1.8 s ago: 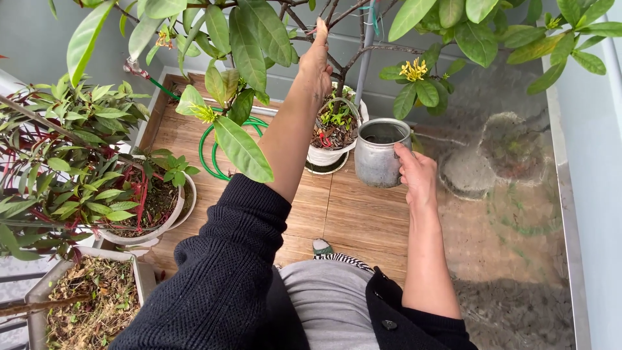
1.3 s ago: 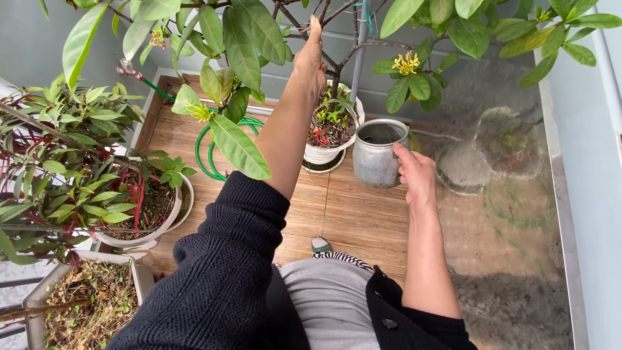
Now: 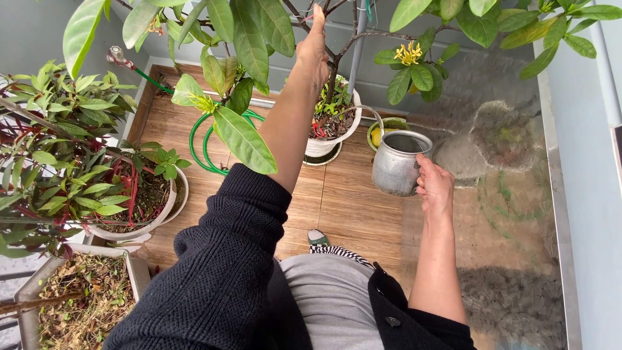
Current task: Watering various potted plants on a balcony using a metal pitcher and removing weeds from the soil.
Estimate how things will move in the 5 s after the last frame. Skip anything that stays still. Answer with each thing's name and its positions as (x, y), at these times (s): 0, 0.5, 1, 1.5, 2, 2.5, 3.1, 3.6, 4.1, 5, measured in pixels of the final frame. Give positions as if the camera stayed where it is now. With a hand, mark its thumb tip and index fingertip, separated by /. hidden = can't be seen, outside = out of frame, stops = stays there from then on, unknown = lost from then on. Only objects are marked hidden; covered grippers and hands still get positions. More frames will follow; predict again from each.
metal pitcher: (399, 162) (408, 186) (404, 203) (400, 207) (395, 222) (385, 218) (379, 183) (384, 121) (386, 102) (396, 89)
left hand: (320, 3)/(322, 32) (321, 6)/(307, 39) (322, 10)/(309, 39) (322, 12)/(307, 40) (321, 15)/(305, 41) (322, 21)/(310, 40) (323, 18)/(307, 41) (321, 0)/(306, 39) outside/(314, 24) outside/(292, 44)
right hand: (417, 156)/(421, 163) (423, 184)/(429, 191) (418, 202)/(421, 206) (412, 206)/(415, 211) (406, 220)/(411, 227) (395, 216)/(396, 219) (395, 184)/(402, 195) (404, 112)/(407, 122) (410, 89)/(409, 96) (422, 68)/(423, 78)

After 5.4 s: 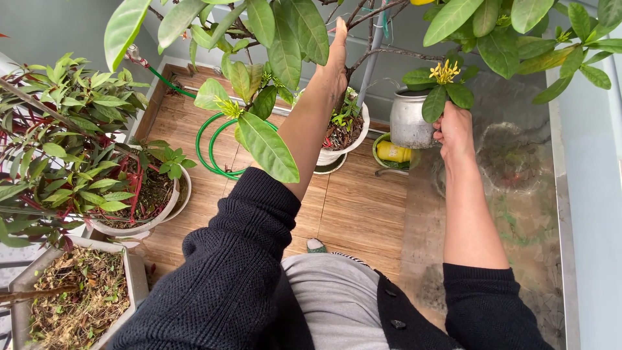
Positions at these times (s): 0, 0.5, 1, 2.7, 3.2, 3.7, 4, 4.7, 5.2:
metal pitcher: (414, 119) (422, 130) (434, 143) (427, 161) (432, 160) (406, 144) (402, 109) (393, 76) (392, 68)
left hand: (343, 16)/(315, 52) (338, 18)/(341, 28) (332, 23)/(336, 28) (336, 35)/(338, 34) (324, 62)/(339, 45) (337, 16)/(336, 30) (337, 15)/(332, 32) (339, 6)/(318, 45) (334, 8)/(312, 45)
right hand: (444, 104)/(443, 112) (444, 118)/(442, 124) (456, 133)/(453, 138) (444, 154)/(443, 162) (448, 154)/(446, 160) (423, 135)/(423, 140) (416, 94)/(419, 102) (406, 53)/(402, 64) (403, 38)/(402, 53)

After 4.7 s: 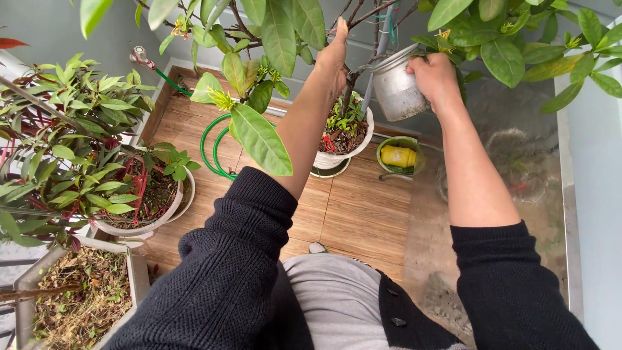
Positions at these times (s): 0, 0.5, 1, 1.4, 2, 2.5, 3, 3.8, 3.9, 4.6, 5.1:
metal pitcher: (399, 86) (398, 77) (390, 73) (386, 75) (391, 47) (355, 127) (256, 222) outside outside (142, 339) (166, 326)
left hand: (345, 16)/(324, 53) (341, 18)/(317, 53) (340, 19)/(312, 59) (337, 19)/(333, 43) (334, 23)/(331, 54) (325, 98)/(319, 68) (258, 178)/(268, 183) outside outside outside outside
right hand: (413, 63)/(408, 74) (410, 47)/(409, 63) (396, 34)/(396, 57) (387, 43)/(397, 61) (367, 61)/(378, 73) (364, 123)/(365, 125) (270, 207)/(278, 208) outside outside (162, 338)/(162, 329) (184, 328)/(182, 318)

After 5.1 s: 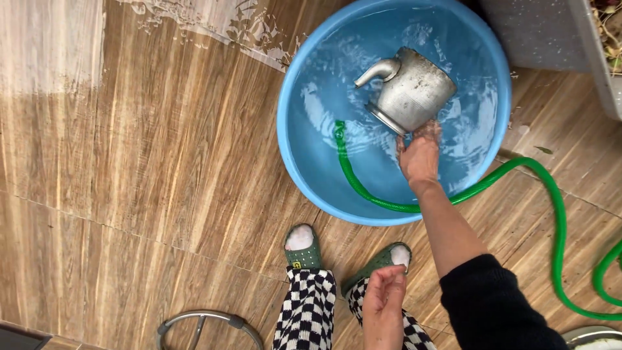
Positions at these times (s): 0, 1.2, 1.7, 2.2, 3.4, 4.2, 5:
metal pitcher: (412, 92) outside hidden hidden hidden hidden hidden
left hand: (399, 276)/(405, 272) outside unknown
right hand: (398, 138)/(417, 130) outside unknown

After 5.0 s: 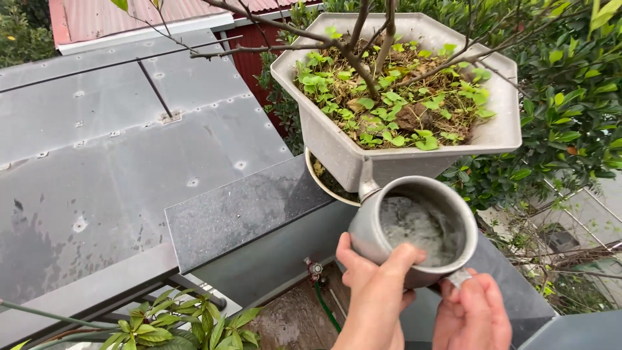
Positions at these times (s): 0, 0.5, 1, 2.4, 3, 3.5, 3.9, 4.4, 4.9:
metal pitcher: (413, 231) (538, 131) (534, 35) (488, 31) (494, 46) (514, 77) (534, 94) (613, 120) (594, 140)
left hand: (410, 231)/(364, 210) (501, 141)/(421, 155) (353, 105)/(315, 71) (365, 113)/(343, 92) (355, 111)/(305, 69) (332, 128)/(290, 109) (333, 129)/(288, 108) (332, 128)/(288, 108) (357, 128)/(348, 100)
right hand: (452, 277)/(441, 285) outside outside outside outside outside outside outside outside

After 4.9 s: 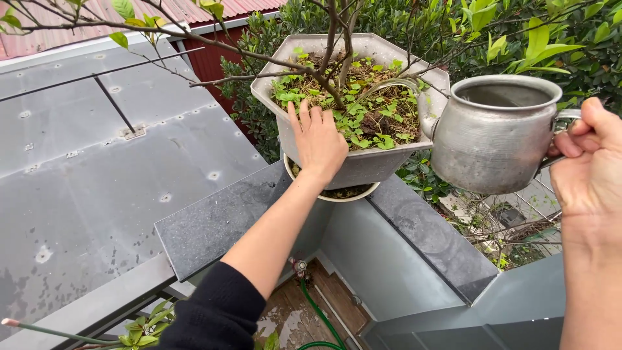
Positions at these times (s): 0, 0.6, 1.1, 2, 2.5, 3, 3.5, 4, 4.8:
metal pitcher: (494, 133) (455, 128) (487, 135) (471, 144) (473, 144) (472, 144) (472, 143) (482, 143) (497, 142)
bunch of green weeds: (352, 128) (355, 127) (358, 136) (334, 102) (370, 141) (371, 139) (371, 116) (335, 114) (410, 99)
left hand: (334, 134)/(324, 113) (346, 125)/(351, 130) (342, 141)/(370, 134) (333, 98)/(338, 103) (357, 135)/(366, 141) (359, 138)/(362, 140) (361, 126)/(362, 128) (338, 93)/(342, 103) (400, 100)/(403, 108)
right hand: (588, 102)/(588, 118) (525, 108)/(533, 126) (559, 115)/(569, 133) (536, 122)/(545, 130) (537, 125)/(547, 135) stops

